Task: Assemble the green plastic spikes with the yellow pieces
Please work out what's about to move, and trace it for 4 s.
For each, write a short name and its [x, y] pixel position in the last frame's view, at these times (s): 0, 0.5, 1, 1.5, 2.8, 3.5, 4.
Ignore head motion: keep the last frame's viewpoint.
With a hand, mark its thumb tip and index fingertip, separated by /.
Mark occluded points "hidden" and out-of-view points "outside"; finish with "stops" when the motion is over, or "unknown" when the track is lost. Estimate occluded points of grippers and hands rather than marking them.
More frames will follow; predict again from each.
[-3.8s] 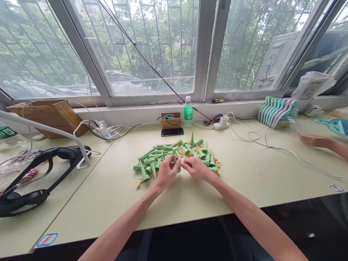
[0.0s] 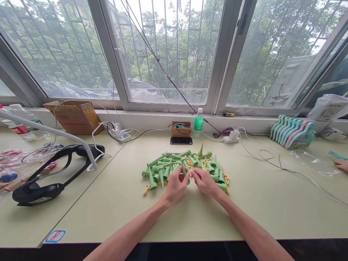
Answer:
left hand: [191, 173]/[189, 175] [191, 175]/[190, 177] [191, 175]/[190, 177] [191, 175]/[189, 178] [192, 174]/[194, 174] stops

